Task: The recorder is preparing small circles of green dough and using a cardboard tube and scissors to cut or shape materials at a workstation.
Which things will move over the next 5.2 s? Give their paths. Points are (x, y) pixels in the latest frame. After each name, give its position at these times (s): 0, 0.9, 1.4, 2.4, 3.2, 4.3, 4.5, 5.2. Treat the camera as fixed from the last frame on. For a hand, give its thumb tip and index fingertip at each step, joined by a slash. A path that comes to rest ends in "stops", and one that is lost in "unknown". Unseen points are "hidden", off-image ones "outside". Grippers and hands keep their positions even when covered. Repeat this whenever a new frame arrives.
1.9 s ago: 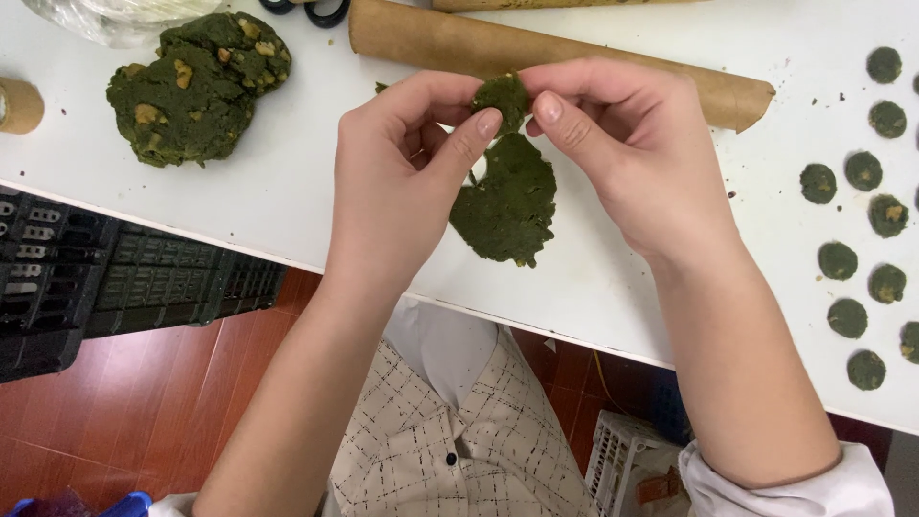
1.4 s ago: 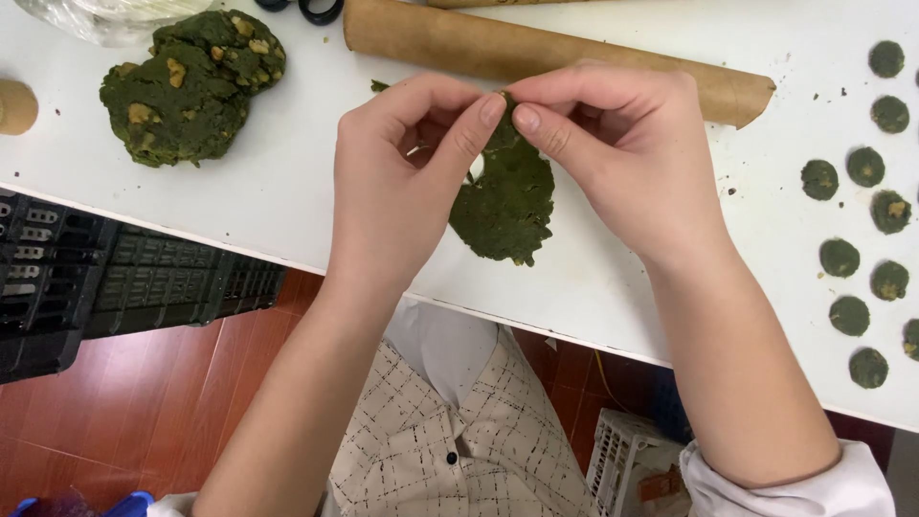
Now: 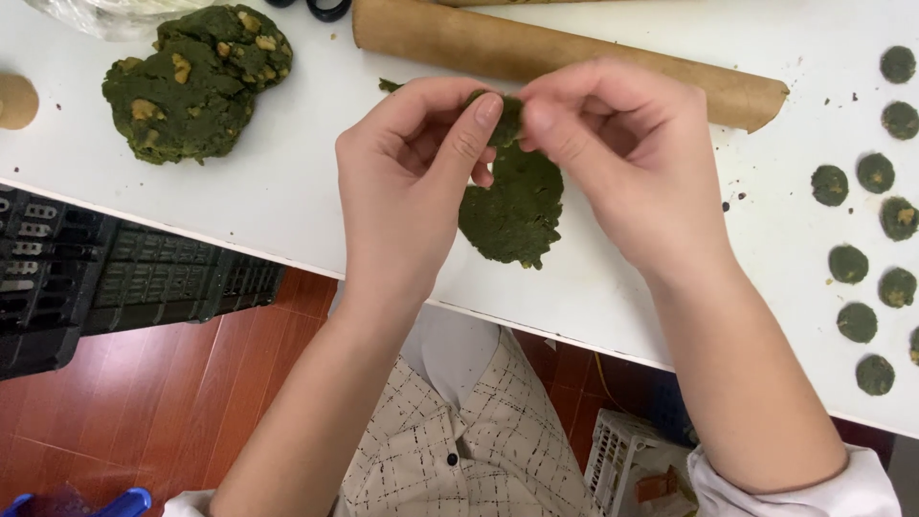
small green dough piece: (498, 118) (512, 133) (487, 138) (439, 147) stops
long cardboard tube: (567, 59) (567, 59) (567, 59) outside outside (773, 466) (750, 501) (739, 447)
left hand: (493, 106)/(500, 98) (498, 137)/(503, 112) (462, 143)/(460, 123) (442, 213)/outside unknown
right hand: (530, 115)/(525, 105) (524, 140)/(517, 107) (526, 144)/(507, 108) (616, 113)/(642, 20) (774, 106)/(719, 41) (876, 377)/(719, 345) (856, 394)/(696, 366) (829, 355)/(701, 334)

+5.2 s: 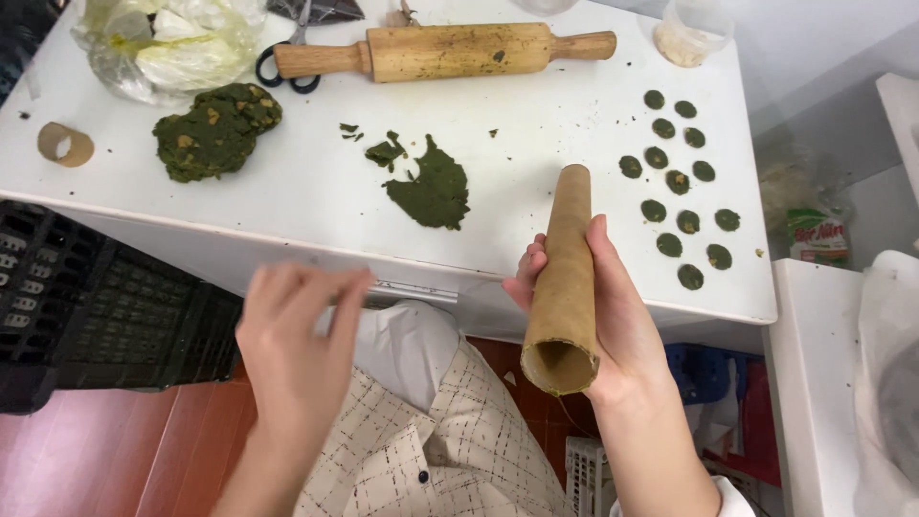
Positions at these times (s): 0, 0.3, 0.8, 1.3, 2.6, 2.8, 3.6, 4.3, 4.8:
long cardboard tube: (566, 276) (568, 268) (596, 256) (358, 307) (335, 400) (342, 403) (406, 403) (435, 446) (441, 449)
black-handled scissors: (294, 43) (294, 43) (294, 43) (294, 43) (285, 87) (312, 92) (440, 373) (496, 424) (502, 429)
left hand: (362, 275)/(353, 270) (368, 156)/(362, 142) (377, 194)/(348, 106) (252, 301)/(289, 254) (359, 380)/(363, 347) (365, 386)/(370, 343) (438, 411)/(422, 384) (474, 459)/(449, 418) (477, 466)/(457, 420)
right hand: (606, 221)/(548, 234) (611, 212)/(551, 229) (655, 213)/(592, 223) (498, 379)/(469, 314) (326, 95)/(334, 73) (364, 115)/(364, 69) (501, 455)/(492, 362) (555, 494)/(528, 411) (552, 506)/(522, 423)

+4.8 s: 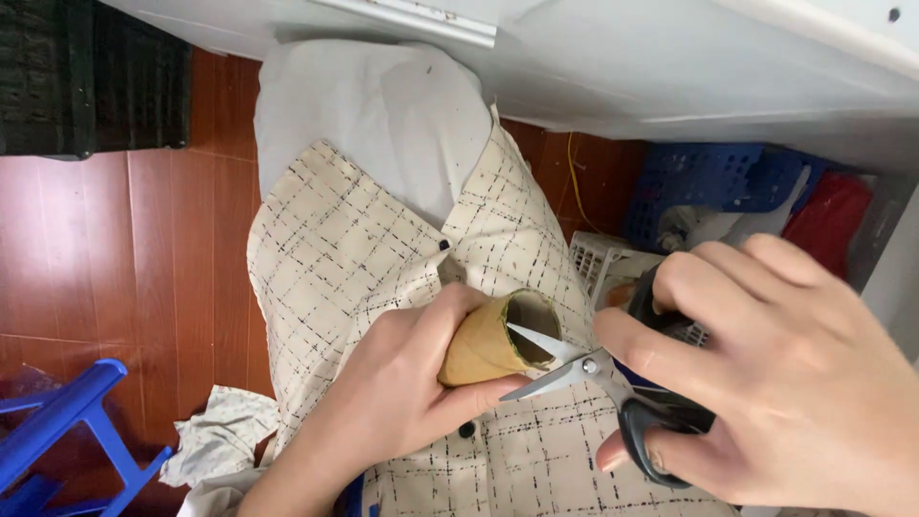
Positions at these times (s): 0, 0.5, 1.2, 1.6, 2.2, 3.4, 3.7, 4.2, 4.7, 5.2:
long cardboard tube: (462, 353) (461, 357) (462, 363) (462, 370) (470, 369) (479, 377) (481, 374) (483, 378) (482, 378) (495, 370)
black-handled scissors: (597, 368) (599, 366) (600, 383) (599, 395) (605, 388) (624, 400) (622, 400) (616, 409) (612, 412) (624, 414)
left hand: (523, 386)/(488, 309) (529, 401)/(493, 313) (520, 402)/(485, 323) (533, 409)/(491, 331) (543, 399)/(497, 327) (539, 411)/(496, 343) (536, 405)/(496, 338) (542, 394)/(493, 340) (540, 378)/(486, 342) (551, 365)/(498, 327)
right hand: (640, 446)/(608, 328) (632, 430)/(606, 339) (623, 440)/(606, 355) (599, 446)/(601, 354) (646, 421)/(622, 349) (625, 423)/(664, 363) (628, 420)/(665, 370) (604, 438)/(647, 385) (598, 449)/(643, 396) (611, 459)/(657, 393)

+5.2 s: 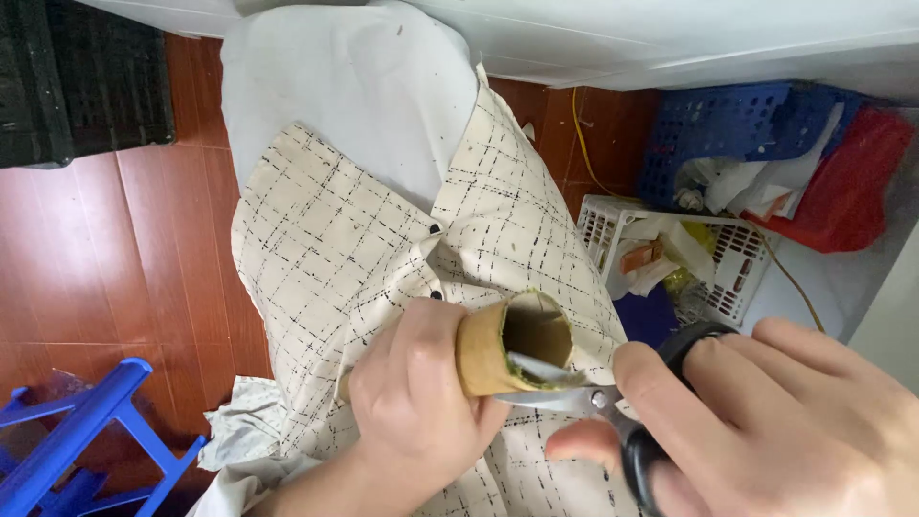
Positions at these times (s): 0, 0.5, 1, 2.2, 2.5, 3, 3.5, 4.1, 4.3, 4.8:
long cardboard tube: (464, 359) (454, 359) (461, 373) (470, 375) (473, 377) (482, 371) (478, 375) (483, 362) (471, 381) (483, 379)
black-handled scissors: (603, 399) (607, 380) (605, 407) (613, 427) (622, 437) (614, 421) (608, 428) (613, 416) (638, 422) (631, 425)
left hand: (529, 349)/(462, 313) (524, 402)/(492, 290) (514, 401)/(481, 322) (519, 379)/(472, 324) (527, 369)/(457, 323) (533, 374)/(487, 320) (541, 379)/(468, 321) (549, 388)/(481, 298) (530, 422)/(519, 306) (543, 394)/(509, 322)
right hand: (600, 445)/(648, 371) (619, 408)/(643, 346) (590, 423)/(640, 370) (615, 464)/(665, 401) (622, 481)/(669, 409) (601, 483)/(656, 392) (600, 474)/(650, 391) (630, 465)/(660, 392) (629, 451)/(670, 378) (631, 452)/(673, 380)

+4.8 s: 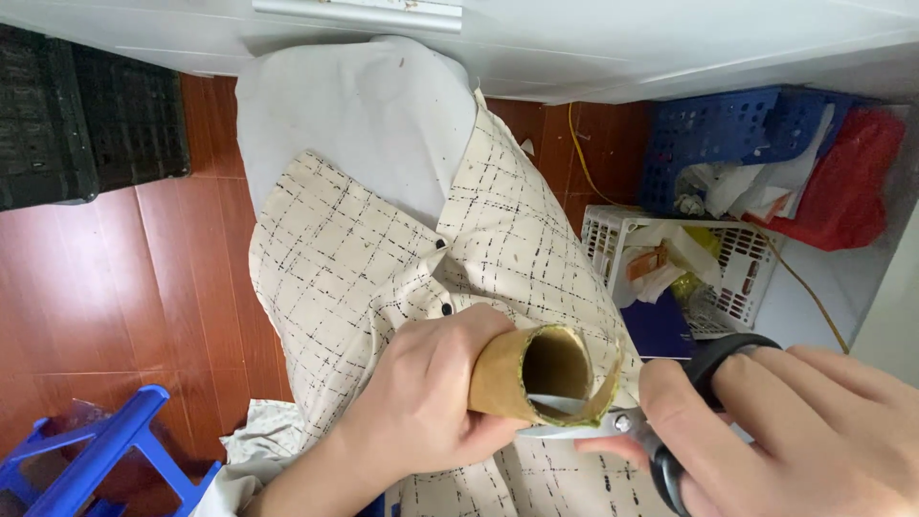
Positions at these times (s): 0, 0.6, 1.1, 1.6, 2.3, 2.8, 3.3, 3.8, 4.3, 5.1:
long cardboard tube: (481, 381) (481, 375) (481, 374) (493, 360) (508, 325) (498, 330) (492, 327) (492, 370) (488, 383) (481, 433)
black-handled scissors: (627, 424) (624, 434) (619, 429) (632, 414) (656, 333) (626, 344) (621, 356) (615, 405) (611, 427) (612, 488)
left hand: (540, 395)/(503, 325) (541, 374)/(486, 324) (547, 379)/(485, 326) (534, 352)/(489, 315) (569, 346)/(533, 270) (551, 349)/(499, 279) (534, 328)/(484, 285) (548, 398)/(507, 323) (546, 382)/(481, 336) (536, 435)/(492, 359)
right hand: (628, 449)/(667, 379) (610, 485)/(663, 385) (651, 445)/(659, 377) (629, 458)/(668, 391) (647, 479)/(689, 311) (608, 429)/(674, 319) (609, 437)/(674, 346) (602, 461)/(672, 360) (599, 474)/(662, 394) (645, 458)/(673, 431)

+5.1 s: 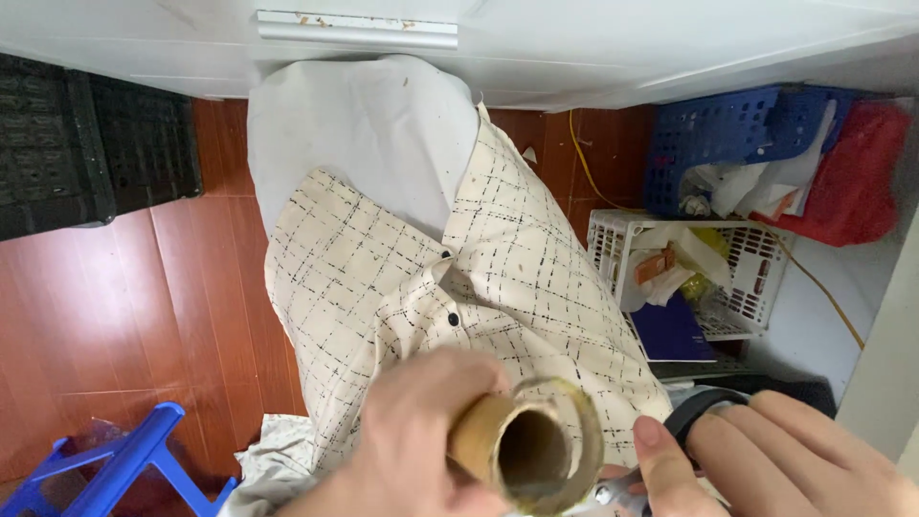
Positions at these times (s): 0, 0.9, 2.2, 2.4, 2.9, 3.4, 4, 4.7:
long cardboard tube: (477, 438) (482, 409) (487, 376) (462, 363) (327, 291) (342, 406) (377, 410) (389, 470)
black-handled scissors: (610, 493) (597, 456) (624, 423) (622, 404) (622, 341) outside outside outside
left hand: (531, 439)/(487, 365) (524, 391)/(475, 359) (550, 375)/(497, 324) (524, 346)/(479, 304) (410, 299)/(342, 268) (350, 399)/(425, 292) (431, 399)/(463, 342) (428, 486)/(472, 459)
right hand: (643, 463)/(669, 435) (604, 473)/(650, 412) (604, 469)/(662, 352) (610, 465)/(665, 346) (639, 426)/(657, 310) outside (438, 398)/(431, 336) (398, 446)/(429, 427)

